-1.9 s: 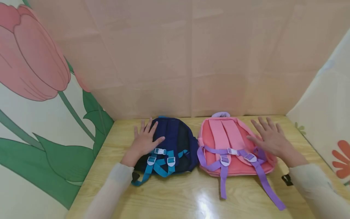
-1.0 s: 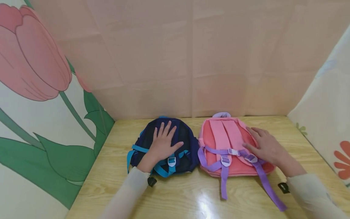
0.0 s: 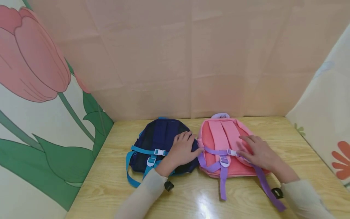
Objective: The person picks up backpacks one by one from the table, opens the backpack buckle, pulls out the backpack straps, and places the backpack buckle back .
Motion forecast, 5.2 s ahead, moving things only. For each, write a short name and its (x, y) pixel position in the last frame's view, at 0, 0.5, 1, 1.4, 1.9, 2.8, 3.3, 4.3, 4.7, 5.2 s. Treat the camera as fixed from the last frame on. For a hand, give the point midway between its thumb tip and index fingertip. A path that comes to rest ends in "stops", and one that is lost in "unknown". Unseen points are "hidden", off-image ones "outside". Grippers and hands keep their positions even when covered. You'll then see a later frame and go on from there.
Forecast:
left hand: (206, 142) (213, 144) (221, 148) (228, 151) (234, 155) (232, 154) (230, 154) (235, 154) stops
right hand: (245, 145) (243, 149) (240, 150) stops

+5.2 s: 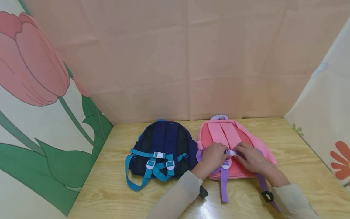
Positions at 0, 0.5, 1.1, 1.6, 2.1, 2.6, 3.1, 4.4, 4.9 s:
left hand: (236, 154) (236, 154) (235, 154) (235, 154) (234, 153) (234, 153) (234, 153) (229, 153) (228, 152)

